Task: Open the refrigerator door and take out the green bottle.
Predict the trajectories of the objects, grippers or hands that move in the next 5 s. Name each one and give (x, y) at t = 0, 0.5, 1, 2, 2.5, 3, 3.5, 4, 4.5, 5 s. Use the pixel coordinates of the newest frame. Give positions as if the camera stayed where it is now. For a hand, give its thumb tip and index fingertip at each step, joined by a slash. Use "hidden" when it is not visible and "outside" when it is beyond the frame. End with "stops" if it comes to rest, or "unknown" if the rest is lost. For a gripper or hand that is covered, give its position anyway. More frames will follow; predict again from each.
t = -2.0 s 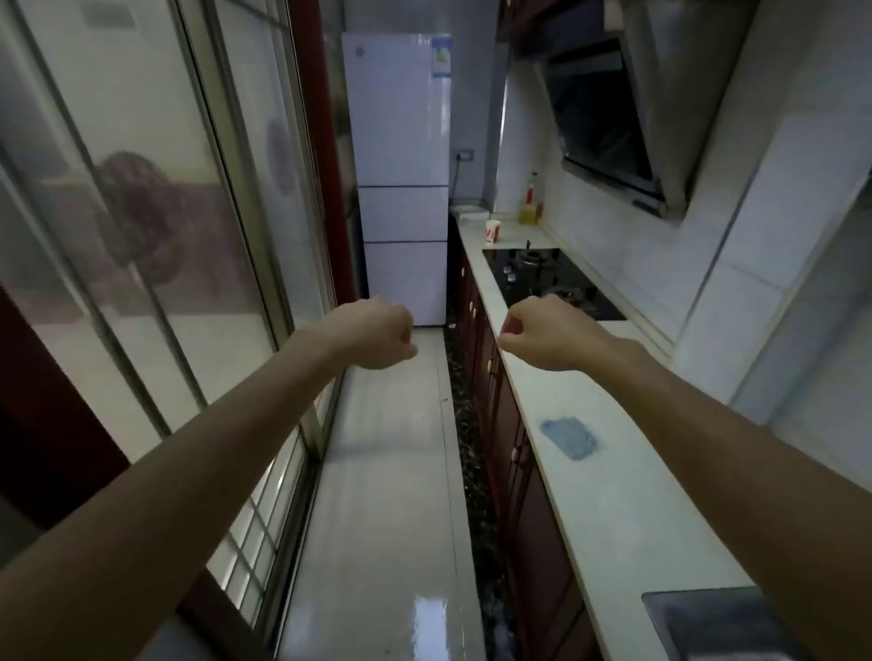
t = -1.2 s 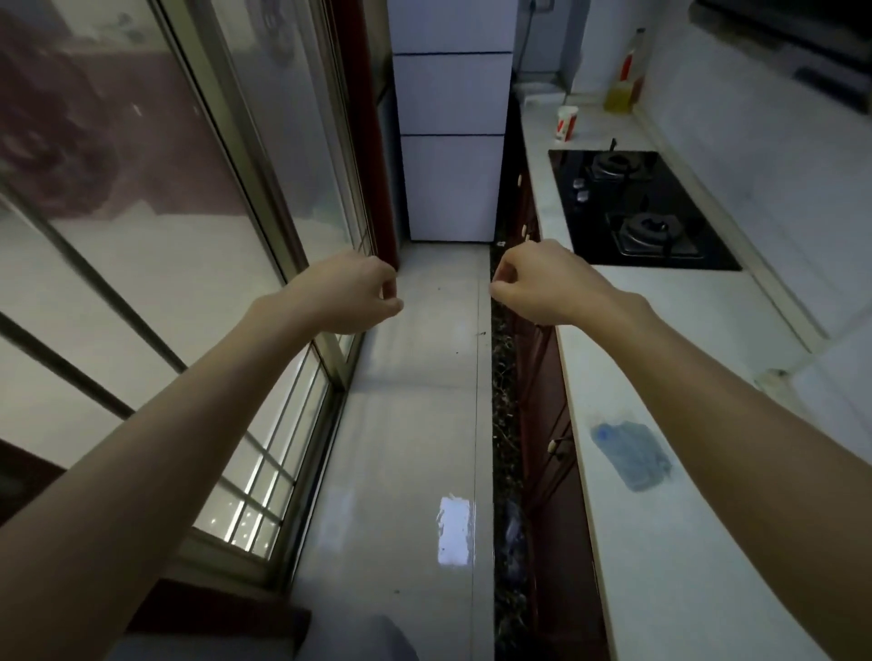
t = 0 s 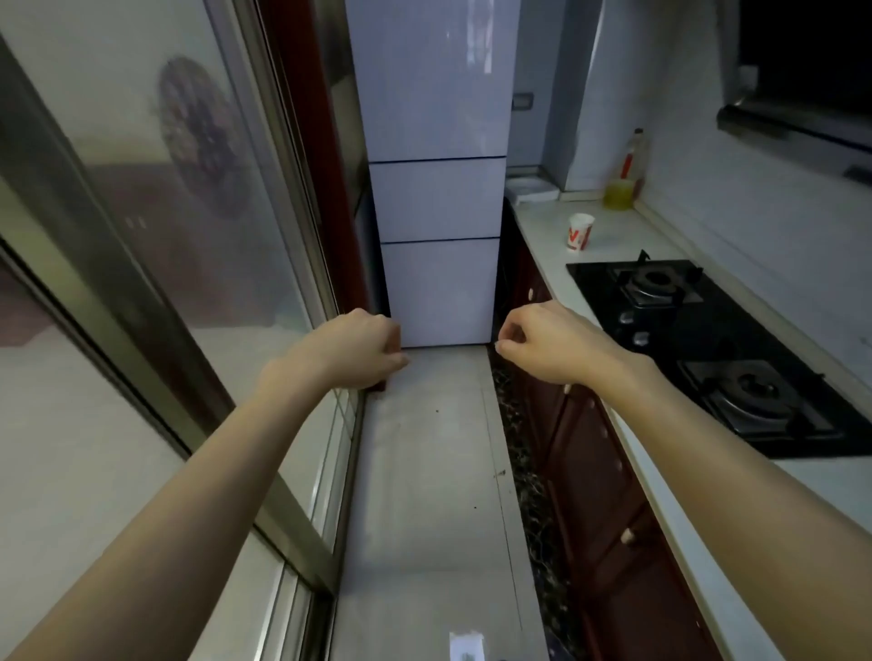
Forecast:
white upper refrigerator door: (435, 75) (435, 75) (435, 75) (435, 75) (435, 75) (385, 25) (387, 22) (410, 36) (438, 55) (498, 70)
left hand: (410, 353)/(390, 357) (428, 243)/(412, 247) (400, 182)/(391, 188) (395, 143)/(384, 150) (377, 130)/(372, 135) (378, 143)/(374, 150) (370, 139)/(368, 148) (379, 150)/(379, 141) (397, 148)/(402, 147) (439, 168)/(444, 160)
right hand: (501, 341)/(509, 351) (485, 235)/(492, 246) (440, 172)/(445, 179) (423, 135)/(431, 141) (381, 118)/(387, 123) (364, 104)/(365, 101) (364, 106)/(366, 102) (378, 114)/(378, 116) (408, 108)/(415, 117) (437, 130)/(438, 137)

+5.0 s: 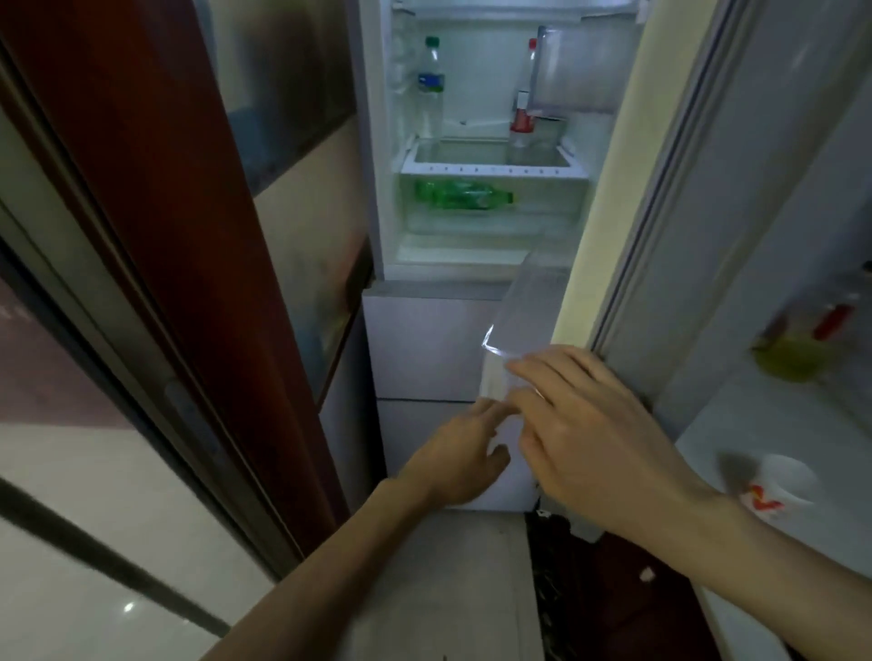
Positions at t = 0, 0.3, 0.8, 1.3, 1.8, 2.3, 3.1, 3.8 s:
white upper refrigerator door: (708, 204) (749, 213) (797, 217) (778, 40) stops
left hand: (511, 441)/(522, 408) (498, 420)/(512, 382) (491, 338)/(500, 319) (495, 222)/(494, 227) (475, 108)/(472, 116) (473, 24)/(474, 31) outside outside
right hand: (531, 413)/(525, 407) (539, 405)/(532, 362) (584, 347)/(611, 369) (559, 225)/(584, 234) (531, 125)/(550, 129) (500, 25)/(513, 38) outside outside

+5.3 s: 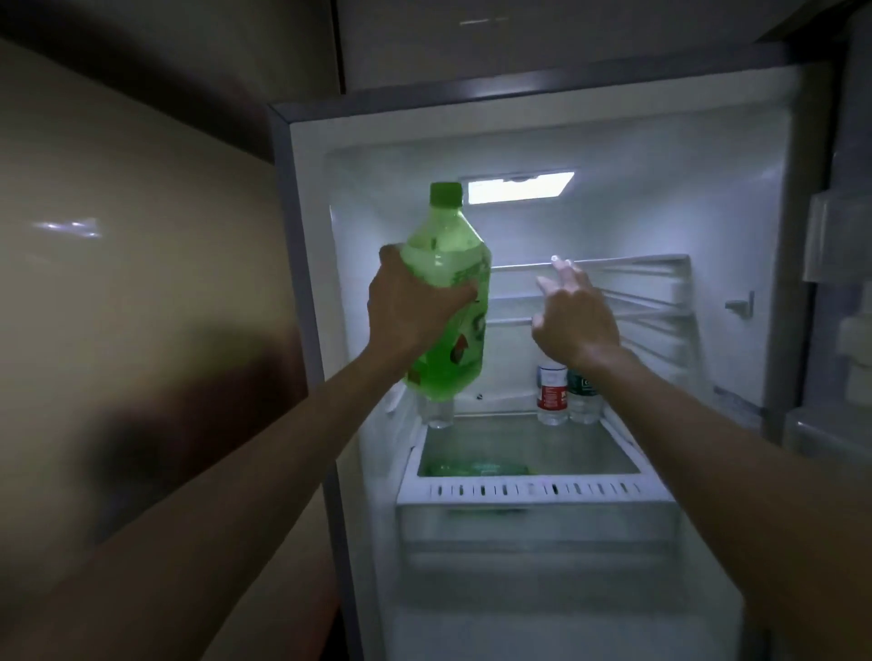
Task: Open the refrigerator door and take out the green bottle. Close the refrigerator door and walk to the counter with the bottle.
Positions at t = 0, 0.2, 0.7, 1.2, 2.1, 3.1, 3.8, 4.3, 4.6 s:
white upper refrigerator door: (838, 313) (838, 313) (838, 313) (838, 313) (838, 313) outside (635, 529) (535, 513) (501, 488)
large green tea bottle: (446, 300) (456, 375) (490, 528) outside hidden hidden hidden outside outside
green bottle cap: (446, 195) (452, 273) (491, 398) outside hidden hidden hidden outside outside
left hand: (476, 283)/(419, 252) (490, 348)/(435, 330) (534, 500)/(481, 464) outside unknown
right hand: (546, 312)/(544, 274) (535, 349)/(529, 343) (588, 481)/(596, 489) outside unknown

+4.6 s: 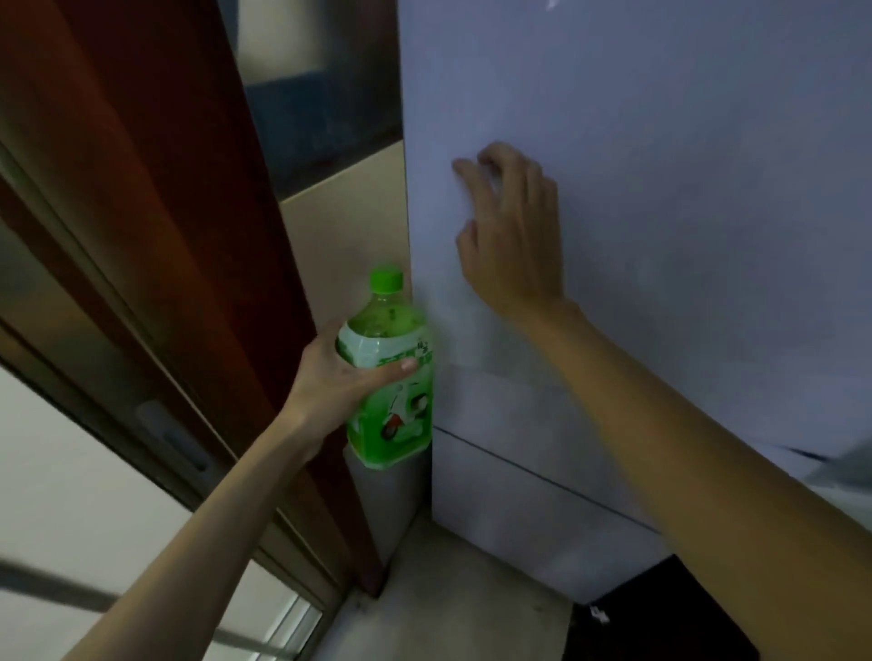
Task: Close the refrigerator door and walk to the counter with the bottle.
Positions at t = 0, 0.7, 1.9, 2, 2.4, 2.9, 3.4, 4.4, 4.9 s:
white upper refrigerator door: (634, 204) (658, 233) (706, 302) (706, 302) (706, 302) (706, 302) hidden hidden hidden
large green tea bottle: (387, 377) (465, 343) outside outside outside outside outside hidden hidden
green bottle cap: (387, 281) (483, 272) (862, 642) outside outside outside outside hidden hidden
left hand: (416, 365)/(384, 323) (492, 341)/(465, 303) outside/(783, 613) outside outside outside outside unknown
right hand: (484, 223)/(469, 165) (540, 268)/(524, 213) outside outside outside outside outside unknown

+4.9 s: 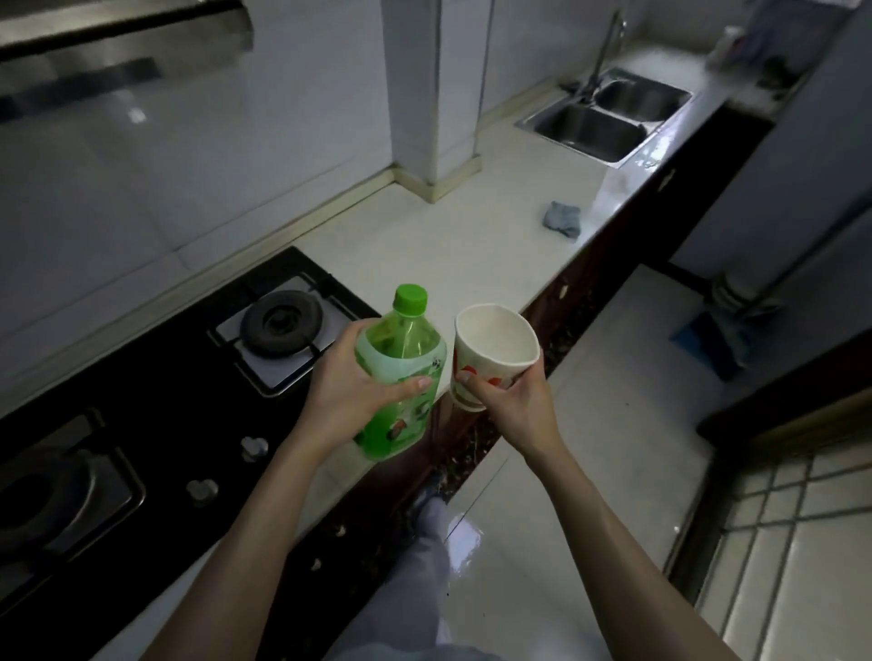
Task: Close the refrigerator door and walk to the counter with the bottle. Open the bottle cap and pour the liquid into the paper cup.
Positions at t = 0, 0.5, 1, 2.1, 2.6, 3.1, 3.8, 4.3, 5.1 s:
large green tea bottle: (401, 380) (438, 267) (418, 222) (472, 196) (507, 205) (507, 177) (529, 115) (527, 118) (536, 118)
green bottle cap: (410, 300) (444, 211) (421, 178) (458, 167) (520, 155) (510, 109) (537, 32) (526, 60) (553, 37)
white paper cup with red logo: (492, 356) (510, 252) (487, 210) (488, 218) stops
left hand: (430, 385)/(394, 330) (460, 271)/(430, 234) (442, 215)/(408, 201) (490, 196)/(451, 181) (534, 210)/(486, 191) (539, 191)/(486, 164) (556, 128)/(509, 110) (555, 133)/(509, 114) (559, 134)/(516, 105)
right hand: (461, 377)/(510, 332) (489, 272)/(525, 239) (472, 224)/(496, 203) (522, 214)/(517, 192) (501, 151)/(536, 164) (493, 111)/(532, 104) (523, 28)/(553, 29) (508, 52)/(535, 63) (541, 36)/(563, 47)

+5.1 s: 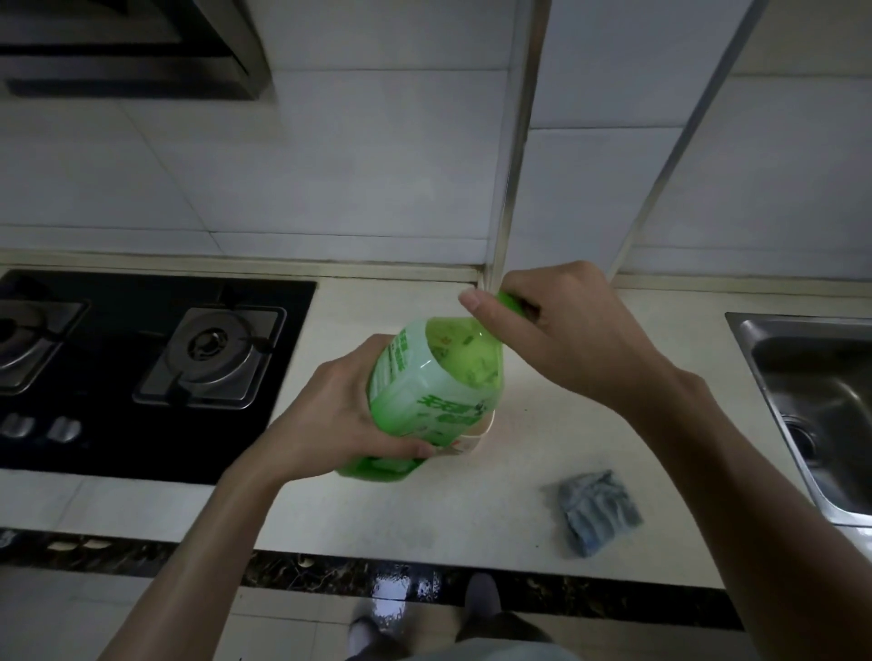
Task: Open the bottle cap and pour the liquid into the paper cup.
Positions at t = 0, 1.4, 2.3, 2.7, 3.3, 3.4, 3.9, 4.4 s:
large green tea bottle: (429, 395) (440, 389) (422, 412) (398, 425) (387, 437) stops
green bottle cap: (508, 303) (509, 311) (492, 348) (514, 357) (514, 410) (517, 412) (521, 422) (521, 424)
left hand: (432, 454)/(423, 350) (456, 443)/(427, 354) (436, 463)/(409, 376) (410, 471)/(393, 386) (396, 479)/(382, 399) stops
right hand: (465, 288)/(531, 330) (483, 308)/(487, 310) (490, 359)/(476, 332) (508, 365)/(501, 346) (507, 413)/(503, 400) (510, 414)/(507, 401) (514, 423)/(511, 411) (515, 426)/(513, 416)

